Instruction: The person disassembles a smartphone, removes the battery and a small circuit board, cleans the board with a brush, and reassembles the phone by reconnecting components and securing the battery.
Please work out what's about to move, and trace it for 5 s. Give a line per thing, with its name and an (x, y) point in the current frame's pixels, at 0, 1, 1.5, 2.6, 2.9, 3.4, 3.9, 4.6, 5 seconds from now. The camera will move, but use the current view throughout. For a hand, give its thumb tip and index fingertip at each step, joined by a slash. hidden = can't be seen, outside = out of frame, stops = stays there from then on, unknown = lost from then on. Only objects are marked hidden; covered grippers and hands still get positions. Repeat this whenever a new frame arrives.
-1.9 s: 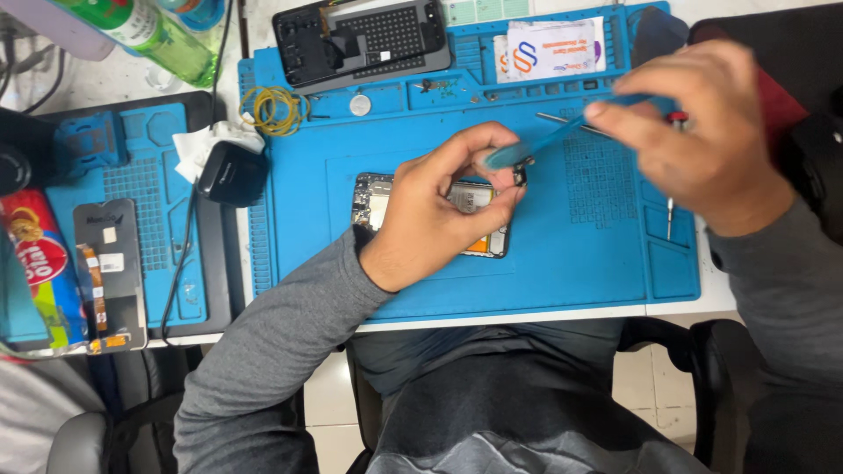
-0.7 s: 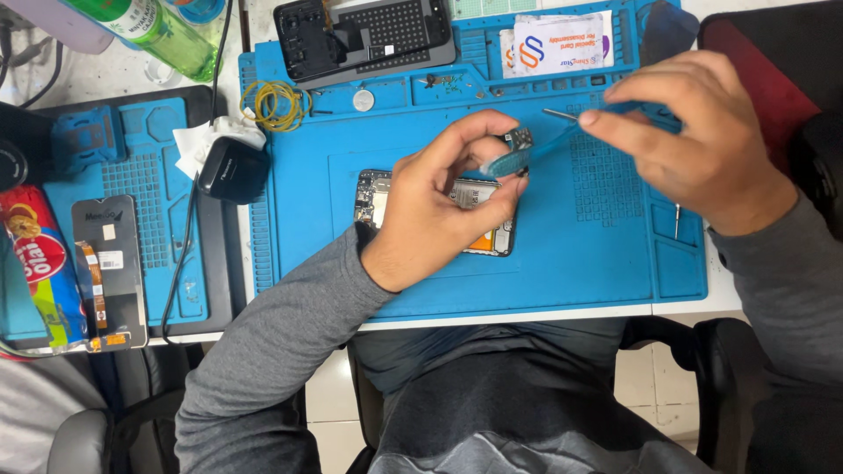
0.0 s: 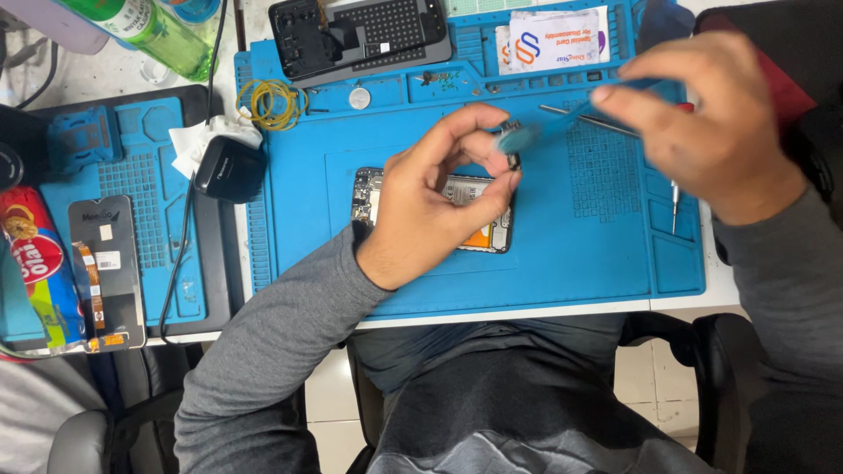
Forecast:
blue toothbrush: (586, 108) (583, 115) (589, 118) (606, 131) (608, 128) (613, 128) (631, 135) (670, 145) (676, 161)
small circuit board: (511, 145) (504, 132) (502, 142) (522, 174) (524, 170) (529, 173) (507, 139) (499, 138) (505, 149)
left hand: (513, 187)/(501, 122) (505, 181)/(486, 111) (508, 186)/(490, 122) (508, 211)/(531, 145) (509, 212)/(530, 144) (514, 217)/(530, 147) (501, 183)/(499, 117) (493, 172)/(498, 113) (492, 178)/(504, 122)
right hand: (627, 100)/(604, 103) (620, 102)/(602, 104) (629, 98)/(615, 103) (629, 113)/(623, 114) (633, 112)/(627, 110) (635, 111)/(629, 106) (694, 124)/(656, 123) (714, 181)/(700, 154) (693, 113)/(653, 93)

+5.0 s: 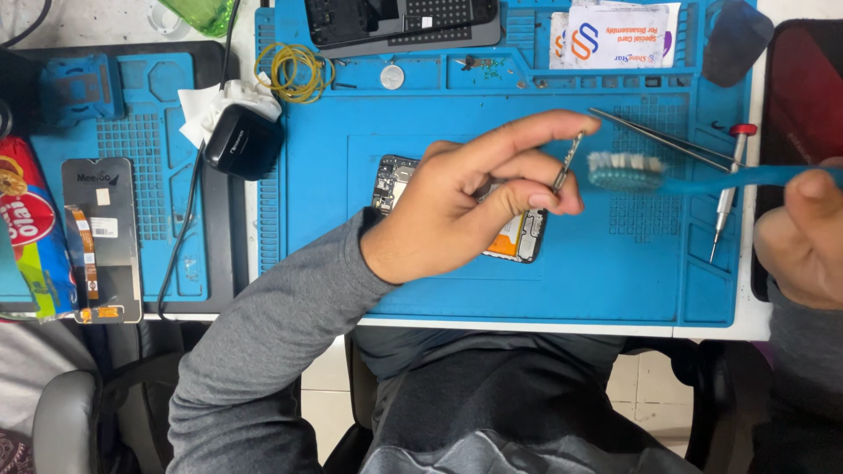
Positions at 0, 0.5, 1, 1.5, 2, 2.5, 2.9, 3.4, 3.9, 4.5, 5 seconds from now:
blue toothbrush: (724, 182) (723, 193) (724, 195) (726, 194) (698, 189) (709, 173) (726, 150) (671, 166) (675, 149) (671, 143) (671, 138)
small circuit board: (568, 162) (561, 152) (559, 149) (558, 150) (557, 148) (549, 149) (544, 151) (562, 157) (553, 140) (548, 139) (544, 135)
left hand: (547, 192)/(572, 131) (544, 188)/(559, 123) (544, 185)/(556, 118) (546, 188)/(556, 120) (543, 190)/(555, 116) (548, 185)/(544, 127) (547, 187)/(541, 137) (553, 200)/(571, 122) (556, 189)/(562, 103) (551, 188)/(551, 110) (548, 182)/(545, 104)
right hand: (753, 133)/(715, 105) (751, 164)/(718, 135) (747, 185)/(714, 165) (748, 169)/(712, 151) (757, 224)/(746, 204) (756, 206)/(757, 178) (781, 178)/(770, 158) (754, 157)/(708, 156) (749, 147)/(716, 141) (728, 140)/(709, 138) (742, 140)/(705, 132)

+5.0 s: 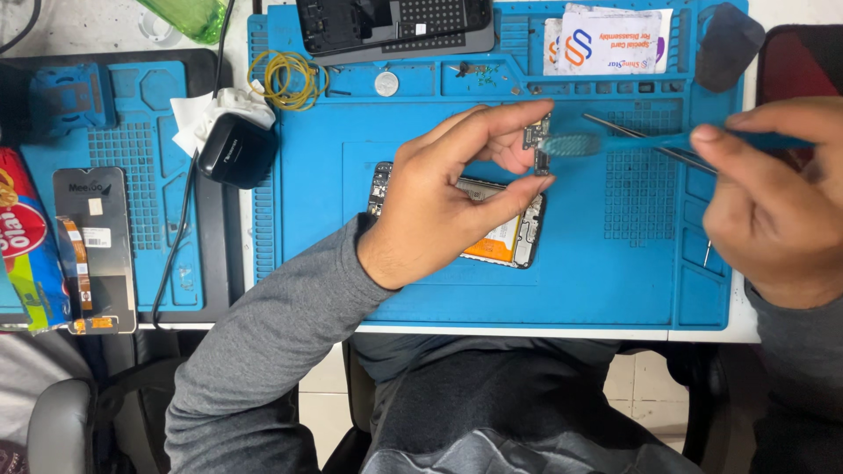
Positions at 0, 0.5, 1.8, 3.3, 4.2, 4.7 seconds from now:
blue toothbrush: (665, 141) (632, 162) (628, 150) (649, 135) (730, 81) (673, 122)
small circuit board: (539, 144) (538, 146) (552, 165) (544, 164) (553, 156) (554, 155)
left hand: (544, 190)/(540, 113) (538, 190)/(541, 114) (551, 207)/(559, 133) (547, 203)/(555, 130) (551, 204)/(557, 129) (544, 206)/(567, 121)
right hand: (735, 141)/(699, 135) (706, 168)/(672, 175) (683, 159)/(664, 150) (695, 140)/(675, 131) (804, 94)/(756, 85) (763, 119)/(710, 118)

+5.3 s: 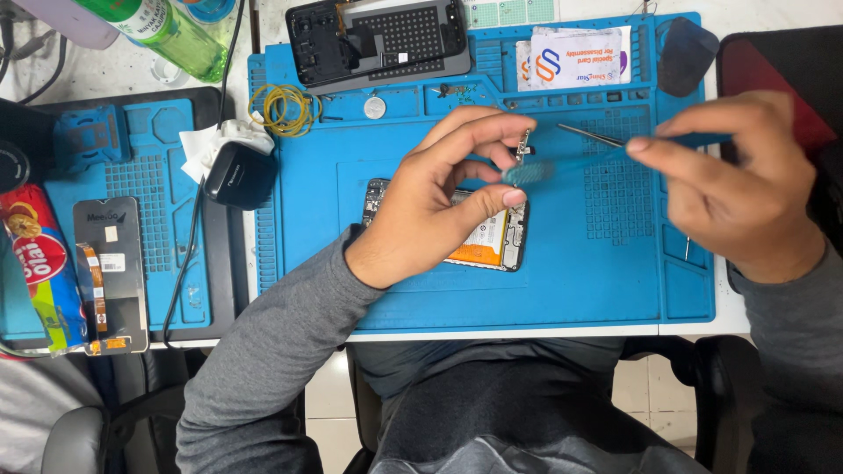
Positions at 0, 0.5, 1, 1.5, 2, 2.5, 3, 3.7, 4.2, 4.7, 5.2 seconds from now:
blue toothbrush: (613, 154) (624, 145) (631, 150) (645, 132) (628, 151) (698, 88) (688, 78) stops
small circuit board: (520, 155) (521, 153) (522, 155) (523, 159) (524, 161) (522, 157) (522, 161) (518, 182) (526, 163) (526, 160) (515, 161)
metal tweezers: (610, 141) (610, 141) (610, 141) (610, 141) (610, 141) (610, 141) (677, 99) (649, 97) (658, 23) (659, 14) (682, 198)
left hand: (522, 203)/(527, 136) (517, 199)/(526, 134) (516, 196)/(529, 136) (516, 198)/(528, 138) (520, 202)/(531, 142) (520, 207)/(528, 134) (502, 170)/(535, 139) (505, 198)/(521, 144) (502, 177)/(497, 178) (500, 179)/(498, 175) (494, 178)/(489, 177)
right hand: (671, 148)/(642, 152) (695, 142)/(651, 143) (699, 142)/(665, 148) (726, 133)/(684, 132) (710, 149)/(668, 157) (704, 110)/(727, 72) (688, 126)/(689, 97) (676, 110)/(674, 28) (661, 110)/(630, 72) (699, 60)/(703, 27) (624, 195)/(626, 165)

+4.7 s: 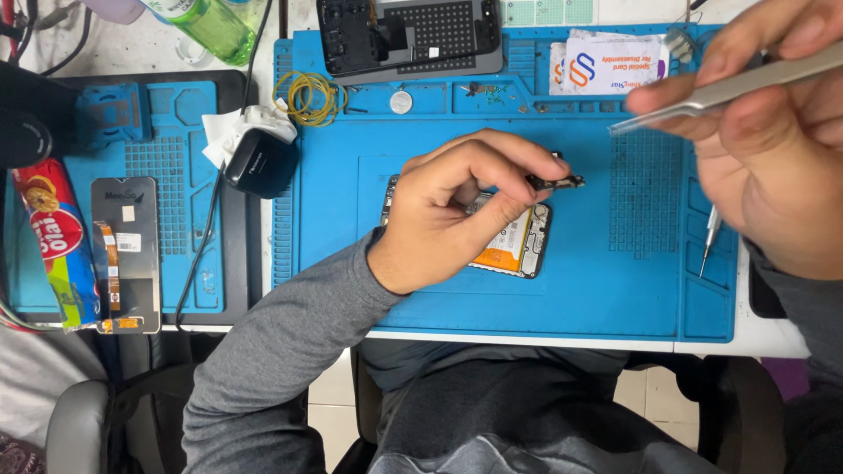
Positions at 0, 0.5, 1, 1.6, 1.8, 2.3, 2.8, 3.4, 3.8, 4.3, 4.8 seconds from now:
small circuit board: (556, 183) (544, 183) (544, 176) (547, 174) (546, 170) (544, 170) (548, 166) (546, 160) (545, 165) (544, 161) (541, 157)
metal tweezers: (744, 87) (731, 247) (727, 258) (722, 284) (722, 283) (724, 283) (720, 283) (718, 242) (718, 261) (710, 268) (703, 269)
left hand: (527, 199)/(526, 195) (521, 198)/(516, 196) (518, 190)/(520, 189) (520, 188)/(525, 185) (518, 185)/(521, 185) (518, 188)/(523, 181) (525, 181)/(528, 179) (521, 177)/(525, 172) (524, 180)/(528, 175) (525, 177)/(529, 175) (518, 176)/(522, 171)
right hand: (742, 99)/(751, 67) (648, 225)/(656, 197) (600, 228)/(628, 212) (578, 216)/(610, 205) (583, 206)/(614, 201) (578, 201)/(608, 202) (562, 203)/(601, 198) (573, 175)/(604, 173) (568, 194)/(598, 191) (560, 192)/(589, 192) (572, 187)/(597, 190)

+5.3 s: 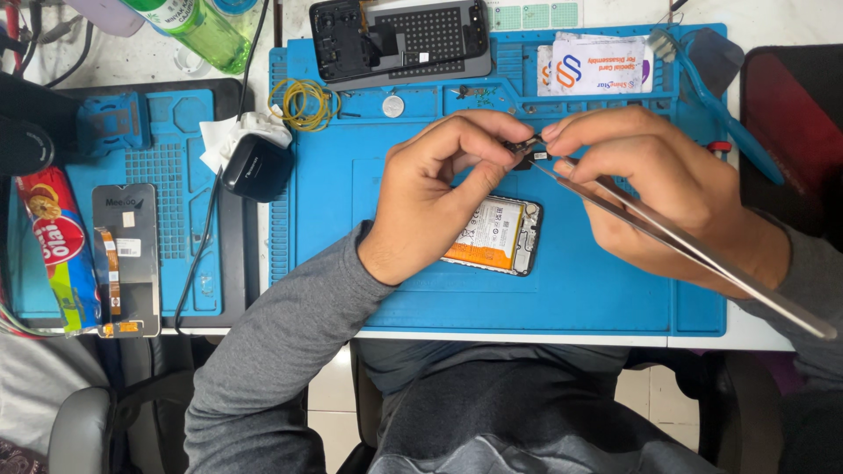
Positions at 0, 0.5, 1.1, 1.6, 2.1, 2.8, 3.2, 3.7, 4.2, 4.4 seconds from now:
blue toothbrush: (711, 105) (711, 105) (711, 105) (689, 164) (680, 416) (638, 358) (621, 362) (612, 338) (740, 181) (739, 215)
small circuit board: (524, 146) (534, 161) (534, 173) (514, 253) (498, 270) (520, 295) (513, 308) (497, 315) (442, 267) (507, 288)
metal tweezers: (682, 244) (746, 139) (603, 183) stops
left hand: (506, 165)/(509, 160) (507, 180)/(500, 177) (505, 192)/(498, 189) (492, 261)/(482, 254) (489, 287)/(476, 290) (511, 298)/(498, 307) (499, 304)/(488, 320) (485, 317)/(474, 332) (432, 283)/(419, 280) (497, 299)/(503, 298)
right hand: (556, 170)/(579, 170) (659, 143)/(665, 116) (639, 192)/(644, 174) (695, 152)/(705, 134) (684, 319)/(674, 321) (668, 311)/(647, 307) (657, 321)/(634, 320) (651, 306)/(624, 303) (755, 219)/(768, 196) (636, 270)/(651, 234)

